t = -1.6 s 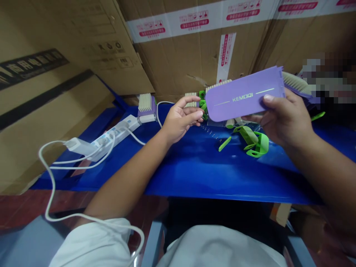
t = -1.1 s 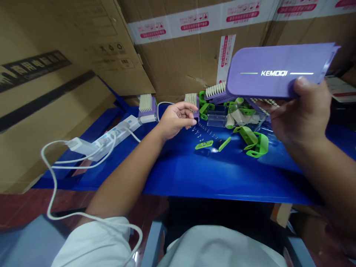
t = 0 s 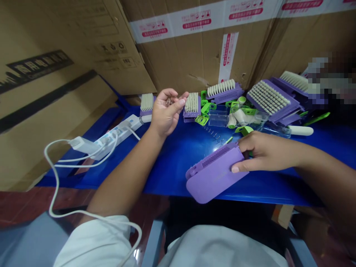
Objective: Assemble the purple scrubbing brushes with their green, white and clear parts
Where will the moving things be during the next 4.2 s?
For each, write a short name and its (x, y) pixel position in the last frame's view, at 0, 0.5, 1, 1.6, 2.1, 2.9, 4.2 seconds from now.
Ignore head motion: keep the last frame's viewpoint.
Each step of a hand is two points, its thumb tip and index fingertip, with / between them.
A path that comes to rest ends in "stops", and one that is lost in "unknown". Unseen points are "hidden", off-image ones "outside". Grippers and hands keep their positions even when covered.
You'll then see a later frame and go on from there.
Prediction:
purple KEMOQI brush body: (217, 173) (204, 161) (206, 159) (204, 161) (206, 159) (209, 154) (255, 86)
green end cap: (205, 113) (205, 113) (205, 113) (205, 113) (211, 107) (180, 95) (188, 110)
metal coil spring: (170, 102) (179, 104) (220, 120) (202, 130) stops
left hand: (184, 104)/(174, 97) (176, 91)/(165, 101) (212, 126)/(199, 118) (199, 114)/(203, 105) (200, 119)/(204, 117) (183, 112)/(178, 111) (195, 130)/(189, 97)
right hand: (231, 175)/(244, 168) (224, 154)/(249, 152) (229, 131)/(227, 117) (221, 177)/(205, 139) (220, 172)/(209, 139) (222, 168)/(213, 138) (270, 109)/(244, 96)

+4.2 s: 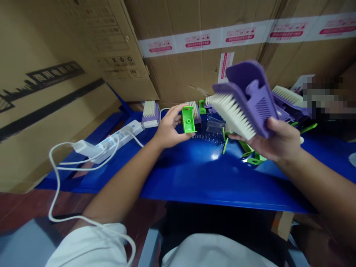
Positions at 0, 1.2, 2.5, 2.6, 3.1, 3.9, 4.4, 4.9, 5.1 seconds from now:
purple KEMOQI brush body: (248, 100) (235, 112) (223, 133) (222, 136) (220, 144) (223, 135) (225, 131) (225, 134) (226, 135)
green end cap: (189, 119) (184, 116) (195, 133) (195, 139) (199, 143) (205, 148) (198, 129) (194, 130) (192, 128)
left hand: (195, 137)/(189, 106) (189, 132)/(184, 105) (201, 152)/(204, 117) (203, 154)/(208, 118) (208, 166)/(211, 131) (207, 160)/(205, 117) (200, 140)/(199, 115) (192, 140)/(198, 117) (185, 136)/(196, 115)
right hand: (261, 120)/(239, 107) (240, 128)/(246, 106) (228, 149)/(230, 120) (229, 150)/(229, 123) (229, 154)/(223, 130) (227, 151)/(228, 122) (227, 145)/(227, 122) (230, 147)/(227, 124) (233, 147)/(228, 124)

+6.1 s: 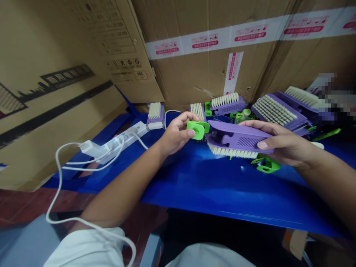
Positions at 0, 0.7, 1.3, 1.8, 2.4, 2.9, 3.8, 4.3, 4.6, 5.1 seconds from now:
purple KEMOQI brush body: (239, 139) (233, 140) (235, 141) (230, 143) (229, 145) (234, 142) (229, 144) stops
green end cap: (197, 129) (203, 136) (199, 136) (199, 140) (200, 149) (199, 141) (195, 141) stops
left hand: (196, 136)/(196, 121) (208, 149)/(201, 127) (203, 149)/(202, 124) (215, 163)/(211, 128) (207, 165)/(210, 116) (205, 164)/(209, 117) (210, 167)/(211, 117) (205, 170)/(210, 118) stops
right hand: (251, 146)/(238, 128) (241, 149)/(235, 130) (243, 152)/(235, 130) (237, 155)/(232, 132) (236, 159)/(232, 132) (239, 156)/(235, 131) (234, 160)/(232, 132) (235, 163)/(230, 132) stops

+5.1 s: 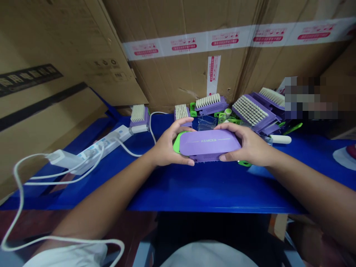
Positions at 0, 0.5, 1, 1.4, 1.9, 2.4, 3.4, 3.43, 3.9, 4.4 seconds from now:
purple KEMOQI brush body: (210, 145) (213, 142) (212, 140) (209, 143) (209, 144) (213, 138) (226, 141) (227, 140) (218, 136) (216, 138)
green end cap: (177, 143) (180, 142) (182, 140) (186, 156) (183, 158) (178, 139) (173, 132) (173, 131) (180, 136) (181, 139)
left hand: (192, 170)/(193, 120) (195, 167)/(194, 120) (200, 163)/(192, 119) (199, 176)/(187, 110) (199, 176)/(192, 113) (194, 168)/(186, 110) (172, 157)/(179, 111) (173, 156)/(179, 112) (195, 161)/(187, 123) (197, 162)/(191, 123)
right hand: (216, 161)/(213, 133) (217, 157)/(215, 131) (215, 155)/(215, 129) (211, 161)/(213, 131) (213, 162)/(213, 130) (216, 158)/(217, 126) (242, 156)/(227, 123) (240, 155)/(226, 123) (222, 155)/(220, 126) (218, 154)/(217, 127)

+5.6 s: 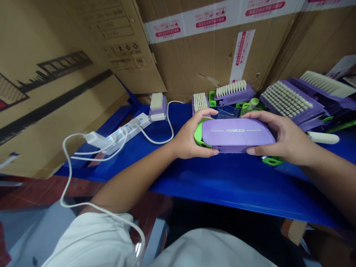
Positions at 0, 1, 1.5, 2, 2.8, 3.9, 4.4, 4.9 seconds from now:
green end cap: (200, 133) (199, 135) (199, 135) (199, 136) (195, 135) (205, 131) (206, 134) (207, 135)
left hand: (217, 159)/(218, 115) (217, 159)/(216, 114) (217, 156)/(215, 115) (214, 162)/(218, 113) (209, 153)/(214, 118) (214, 150)/(218, 118) (218, 153)/(219, 120) (221, 154)/(219, 120)

